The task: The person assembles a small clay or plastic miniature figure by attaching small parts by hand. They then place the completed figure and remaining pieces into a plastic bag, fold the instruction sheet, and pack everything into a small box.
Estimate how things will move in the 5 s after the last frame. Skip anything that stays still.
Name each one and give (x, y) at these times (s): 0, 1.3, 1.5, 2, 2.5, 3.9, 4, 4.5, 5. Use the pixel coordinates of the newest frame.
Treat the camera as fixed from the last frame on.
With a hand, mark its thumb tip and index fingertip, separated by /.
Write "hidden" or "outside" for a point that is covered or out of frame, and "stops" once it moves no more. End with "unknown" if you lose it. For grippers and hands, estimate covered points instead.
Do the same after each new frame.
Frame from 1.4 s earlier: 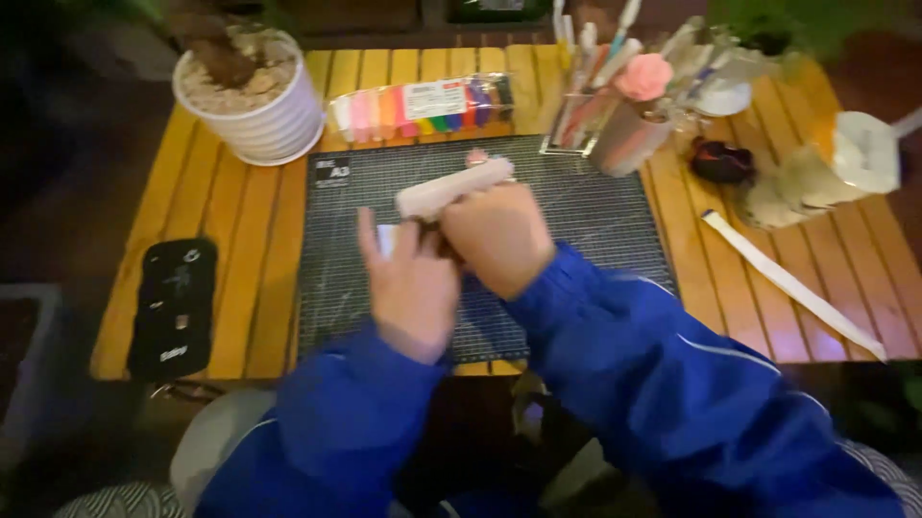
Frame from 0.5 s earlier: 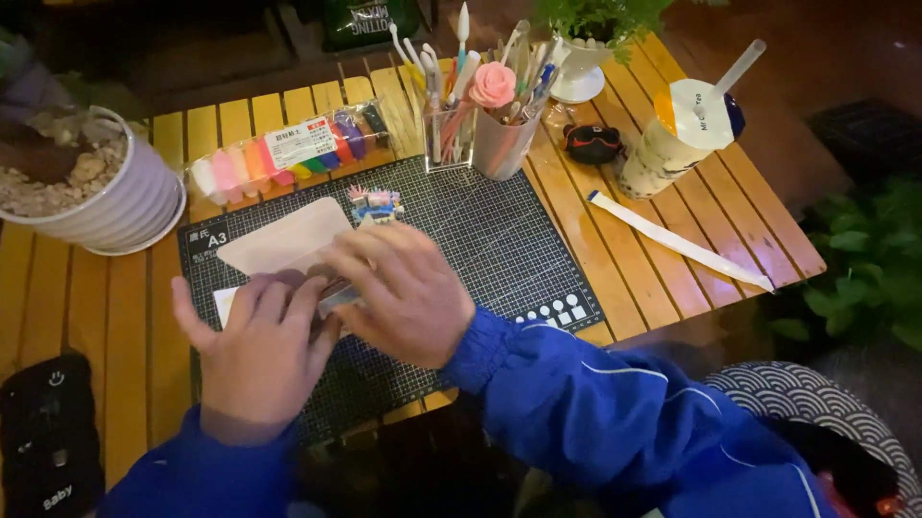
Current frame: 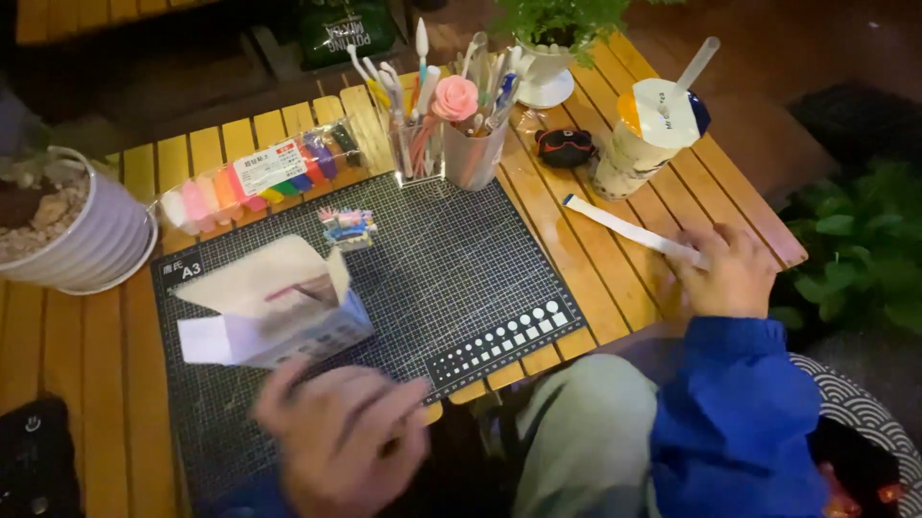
long white paper straw wrapper: (641, 235) (735, 70) (699, 46) (691, 47) (690, 56) (685, 80) (682, 80) (668, 85) (662, 98)
left hand: (414, 388)/(413, 379) (635, 69)/(633, 88) (635, 62)/(653, 59) (654, 65)/(667, 50) (668, 80)/(683, 60) (660, 85)/(653, 56) (658, 89)/(656, 55) (645, 70)/(655, 48) (638, 92)/(651, 62)
right hand: (666, 250)/(674, 237) (721, 71)/(711, 70) (683, 66)/(690, 61) (677, 64)/(685, 64) (700, 46)/(685, 50) (684, 92)/(694, 74) (685, 91)/(698, 73) (672, 94)/(685, 89) (685, 103)/(689, 84)

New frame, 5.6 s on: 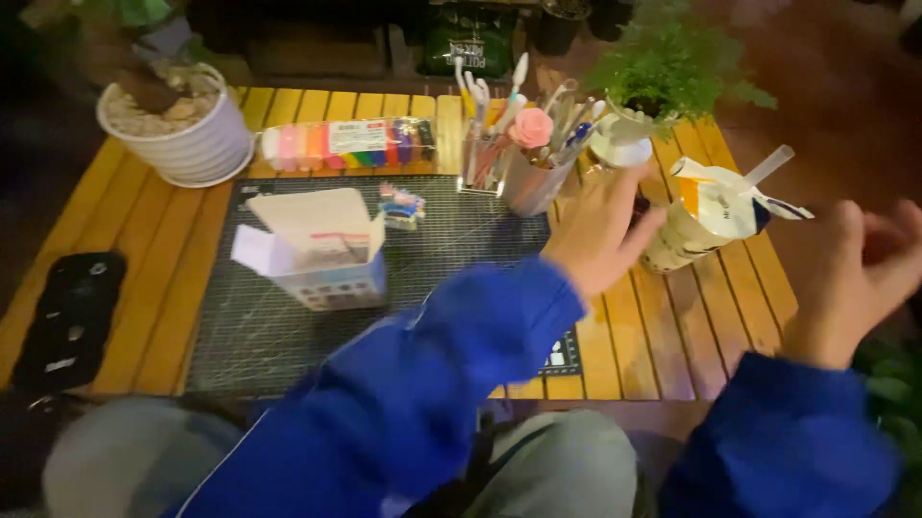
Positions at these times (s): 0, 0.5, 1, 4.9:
right hand: (825, 213)/(876, 202) (464, 230)/(452, 240) (417, 214)/(411, 228) unknown

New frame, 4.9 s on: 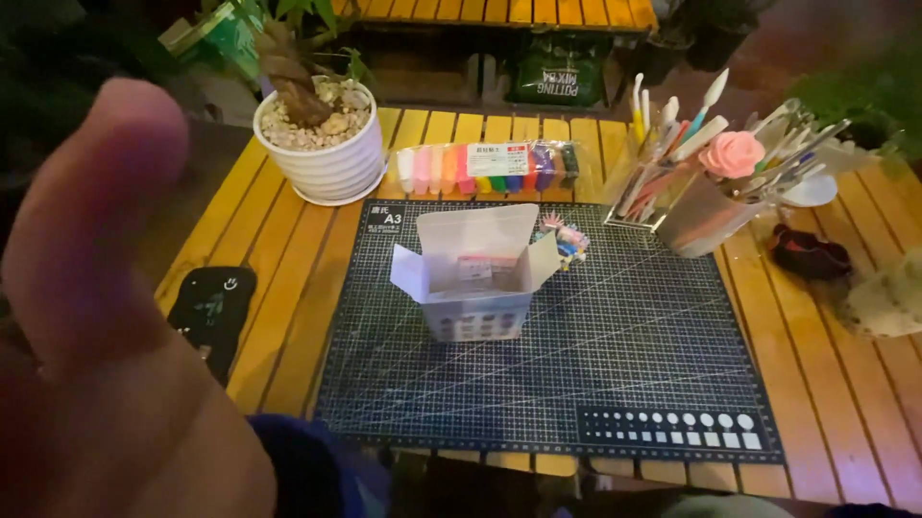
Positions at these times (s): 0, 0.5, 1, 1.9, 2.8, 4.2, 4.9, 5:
small light-blue cardboard box: (475, 281) (475, 281) (475, 281) (474, 299) (468, 354) (495, 354) (498, 364) (498, 363)

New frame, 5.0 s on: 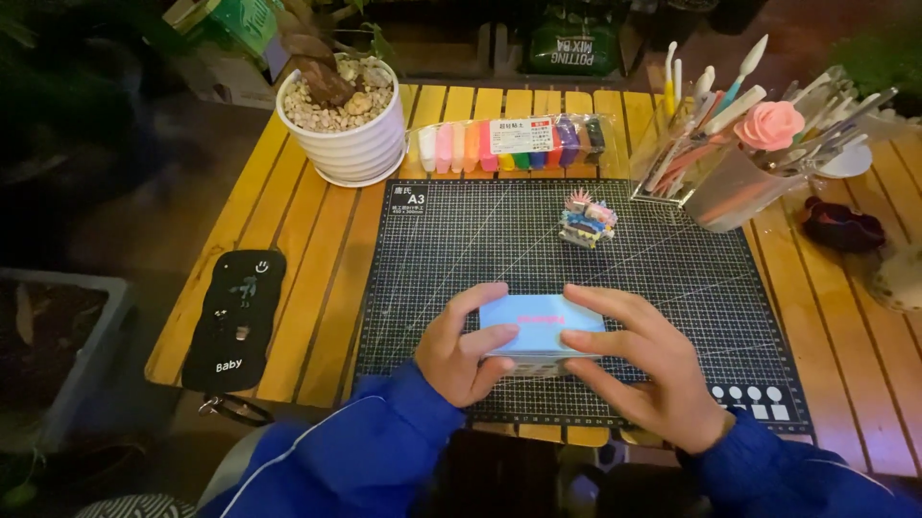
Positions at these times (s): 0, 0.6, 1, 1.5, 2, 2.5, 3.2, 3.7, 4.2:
colorful miniature figure: (586, 220) (586, 220) (586, 220) (622, 209) (659, 248) (673, 209) (700, 248) (626, 243) (617, 246)
left hand: (505, 366)/(507, 326) (517, 361)/(519, 333) (520, 360)/(520, 342) (523, 358)/(520, 330) (527, 356)/(521, 325) (525, 354)/(522, 323) (525, 356)/(522, 322) (524, 353)/(515, 316) (533, 353)/(489, 267)
right hand: (571, 367)/(564, 335) (571, 366)/(562, 340) (599, 242)/(627, 201) (615, 232)/(612, 185) (658, 282)/(640, 211) (681, 217)/(661, 196) (702, 214)/(652, 214) (612, 252)/(634, 223) (618, 248)/(649, 204)

